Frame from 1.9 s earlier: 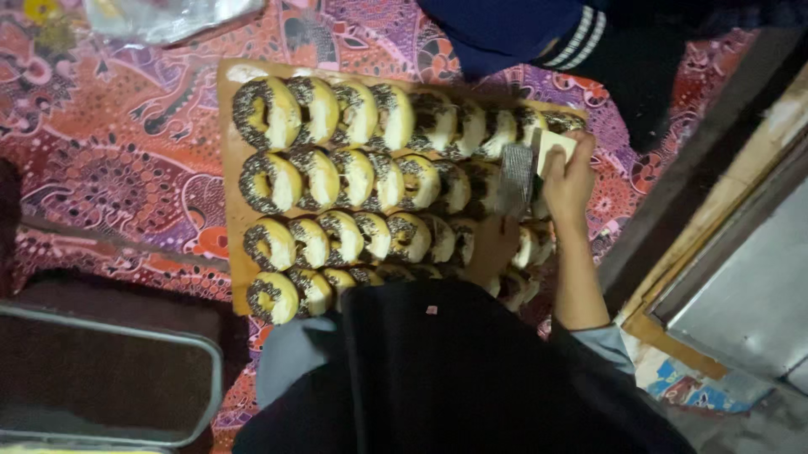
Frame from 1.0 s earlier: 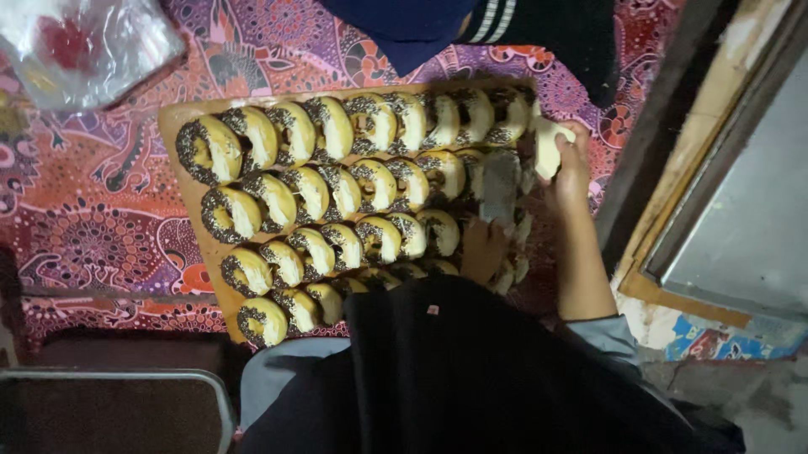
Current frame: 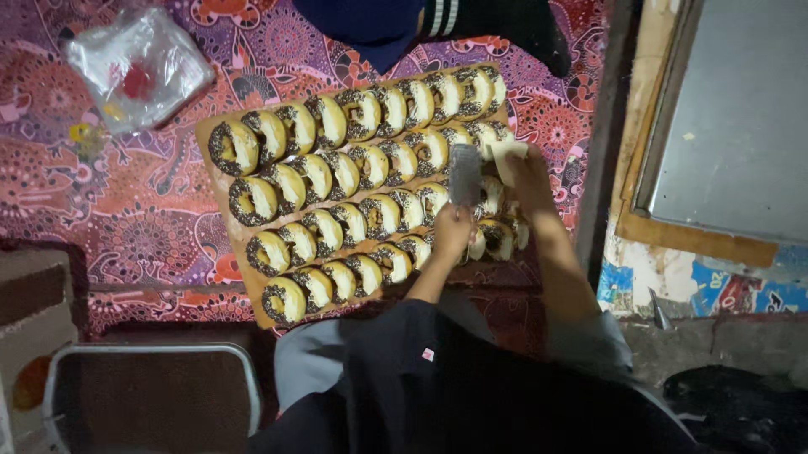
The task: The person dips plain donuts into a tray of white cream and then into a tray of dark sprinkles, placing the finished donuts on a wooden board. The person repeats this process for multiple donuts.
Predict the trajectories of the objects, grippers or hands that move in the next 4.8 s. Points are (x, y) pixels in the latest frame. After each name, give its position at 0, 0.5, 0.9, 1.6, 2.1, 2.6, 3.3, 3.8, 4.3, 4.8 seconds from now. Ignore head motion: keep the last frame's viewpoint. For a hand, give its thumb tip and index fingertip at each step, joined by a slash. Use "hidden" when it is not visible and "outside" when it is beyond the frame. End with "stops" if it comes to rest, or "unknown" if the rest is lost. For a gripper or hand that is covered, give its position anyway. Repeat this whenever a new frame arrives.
metal hand grater: (465, 175) (470, 101) (475, 111) (482, 97) (493, 143) (486, 244) (703, 364) (705, 425) hidden hidden
block of cheese: (508, 160) (482, 99) (483, 94) (499, 96) (492, 90) (547, 213) (696, 382) hidden hidden hidden
wooden board full of decorated donuts: (366, 193) (366, 193) (366, 193) (366, 193) (366, 193) (366, 193) (366, 193) (366, 193) (366, 193) (404, 254)
left hand: (467, 206)/(473, 222) (478, 134)/(480, 146) (486, 148)/(481, 167) (495, 129)/(494, 139) (502, 171)/(495, 168) (493, 281)/(491, 278) (367, 372)/(362, 363) (352, 413)/(345, 404) (349, 384)/(350, 378) (359, 368)/(354, 363)
right hand: (513, 155)/(514, 146) (480, 99)/(495, 89) (479, 91)/(502, 79) (501, 90)/(513, 79) (487, 98)/(485, 105) (553, 217)/(554, 196) (705, 386)/(710, 380) (696, 406)/(710, 417) (541, 270)/(536, 260) (550, 225)/(523, 230)

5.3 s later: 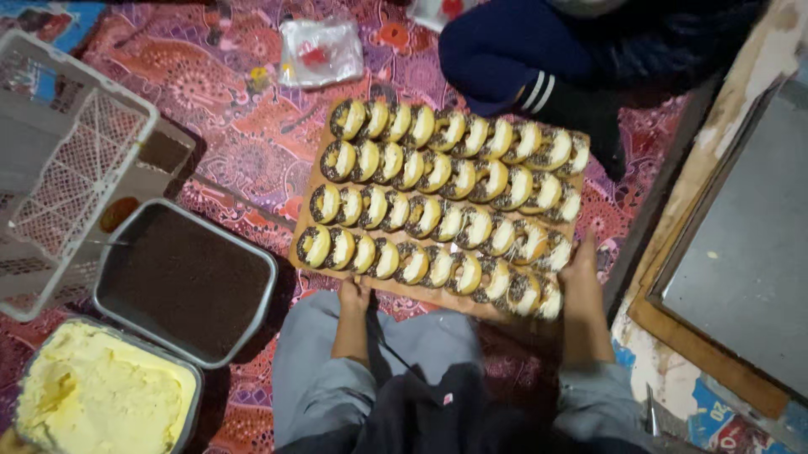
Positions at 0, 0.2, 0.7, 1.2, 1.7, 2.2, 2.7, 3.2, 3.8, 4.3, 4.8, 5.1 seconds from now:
wooden board full of decorated donuts: (444, 206) (449, 213) (462, 192) (287, 162) (115, 202) (101, 190) (87, 223) stops
left hand: (346, 269)/(353, 260) (346, 261)/(349, 254) (336, 242)/(339, 234) (195, 269)/(198, 258) (107, 313)/(108, 299) (93, 286)/(99, 275) (90, 334)/(105, 322) (121, 381)/(139, 374) (108, 323)/(124, 315) (134, 249)/(142, 242) (104, 270)/(113, 263) (71, 351)/(87, 340)
right hand: (595, 223)/(564, 225) (598, 240)/(562, 231) (597, 251)/(577, 231) (415, 160)/(399, 153) (179, 93)/(175, 99) (151, 72)/(157, 88) (159, 25)/(163, 35) outside outside outside outside outside

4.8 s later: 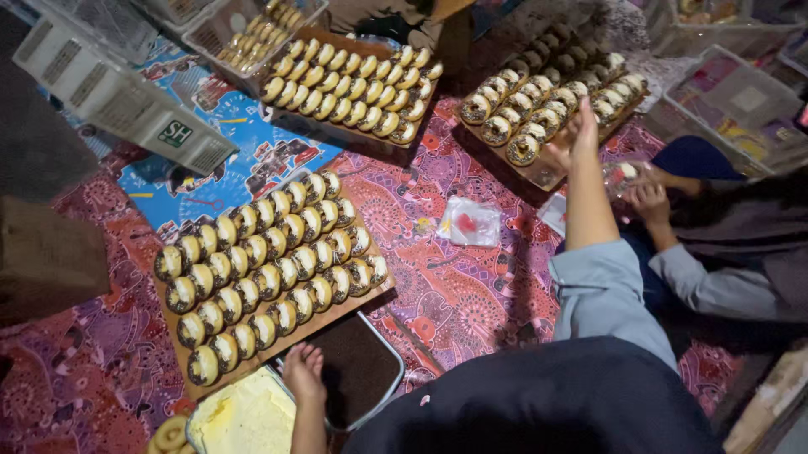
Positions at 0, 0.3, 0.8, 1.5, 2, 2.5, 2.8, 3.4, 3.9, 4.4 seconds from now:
bare wooden board: (452, 8) (525, 54) (533, 132) outside outside outside outside (517, 420) (465, 435) (465, 435)
left hand: (296, 344)/(301, 339) (250, 405)/(259, 398) (287, 389)/(294, 383) outside outside outside outside outside outside outside
right hand: (587, 95)/(580, 115) (608, 71)/(593, 58) (590, 210)/(593, 199) outside outside outside outside outside (495, 433)/(498, 429) (310, 391)/(319, 381)

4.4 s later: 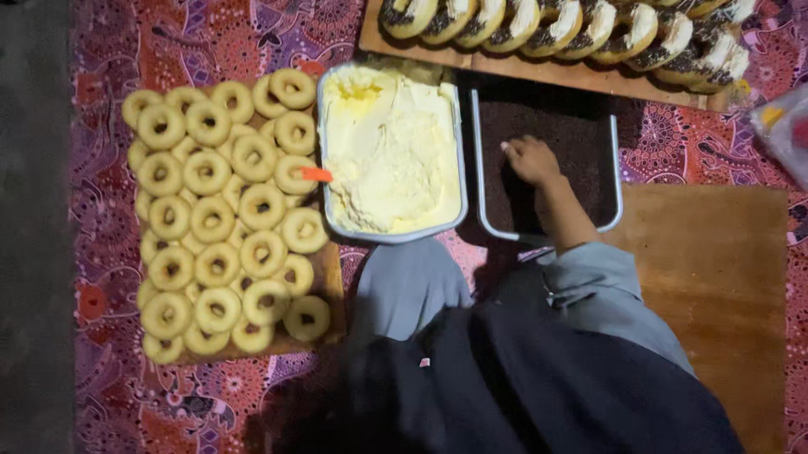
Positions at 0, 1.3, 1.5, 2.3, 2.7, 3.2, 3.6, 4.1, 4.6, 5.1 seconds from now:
ring donut: (307, 318) (307, 318) (317, 300) (287, 299) (396, 259) (359, 233) (346, 256) (374, 236) (365, 306) (399, 320)
ring donut: (265, 301) (265, 301) (265, 301) (279, 277) (356, 281) (363, 259) (369, 256) (369, 253) (372, 253) (400, 252)
left hand: (423, 301)/(429, 294) (312, 299)/(303, 310) (325, 301)/(300, 309) (294, 291)/(259, 306) (351, 286)/(329, 270) (327, 264)/(347, 247) (333, 260)/(356, 241) (333, 250)/(361, 238) (339, 251)/(368, 240) (378, 255)/(394, 232)
right hand: (507, 147)/(509, 148) (553, 176)/(552, 170) (561, 172)/(562, 164) (534, 186)/(543, 175) (402, 249)/(402, 227) (372, 241)/(368, 225) (380, 256)/(371, 237) (393, 259)/(377, 231) (411, 293)/(381, 266) (424, 291)/(431, 254)

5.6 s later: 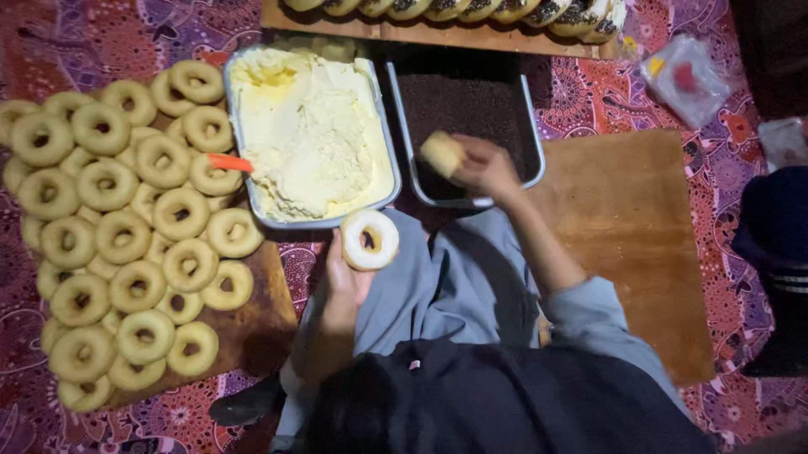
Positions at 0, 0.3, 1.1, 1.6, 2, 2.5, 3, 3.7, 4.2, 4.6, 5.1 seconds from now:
bare wooden board: (609, 252) (609, 252) (609, 252) (680, 272) (656, 274) (642, 248) (619, 232) stops
ring donut: (443, 155) (477, 143) (666, 383) (681, 382) (681, 382) (681, 382) (713, 365) (743, 347) (711, 317) stops
ring donut: (369, 240) (387, 243) (451, 247) (438, 251) (435, 251) (432, 252) (444, 248) (492, 245) (520, 246) (529, 130) (576, 169)
left hand: (334, 233)/(364, 218) (355, 248)/(380, 235) (365, 228)/(389, 216) (356, 231)/(378, 219) (352, 233)/(375, 222) (352, 234)/(374, 223) (363, 230)/(383, 217) (413, 233)/(427, 218) (444, 235)/(465, 234) (371, 234)/(382, 231) (355, 233)/(367, 235)
right hand: (450, 179)/(449, 146) (475, 168)/(473, 149) (619, 392)/(616, 380) (647, 403)/(629, 395) (648, 398)/(638, 393) (643, 382)/(654, 383) (636, 371)/(684, 361) (697, 348)/(756, 347) (659, 261)/(650, 258) (496, 159)/(491, 148) (568, 181)/(557, 172)

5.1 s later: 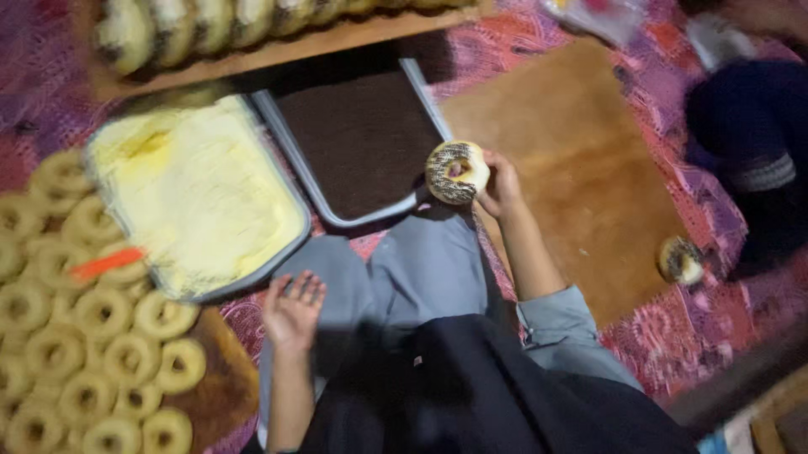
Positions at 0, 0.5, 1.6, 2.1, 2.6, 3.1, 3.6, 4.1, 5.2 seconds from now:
ring donut: (457, 172) (693, 252) hidden hidden hidden (648, 284) stops
ring donut: (129, 359) hidden (129, 370) (254, 317) (197, 253) (207, 259) (223, 308) (237, 310) (416, 180)
ring donut: (167, 313) (167, 313) (167, 313) (240, 314) (229, 319) (237, 309) (231, 315) (228, 311) (323, 287)
left hand: (273, 283)/(288, 280) (305, 263)/(322, 260) (132, 356)/(107, 394) (240, 329)/(215, 330) (194, 340)/(210, 313) (205, 335)/(218, 306) (192, 334)/(211, 301) (205, 331)/(215, 296) (286, 290)/(310, 268)
right hand: (485, 159)/(473, 152) (713, 262)/(727, 257) (471, 181)/(470, 168) (313, 276)/(301, 254) (225, 291)/(201, 280) (223, 296)/(201, 282) (257, 323)/(218, 309) (258, 330)/(245, 299) (436, 166)/(424, 161)

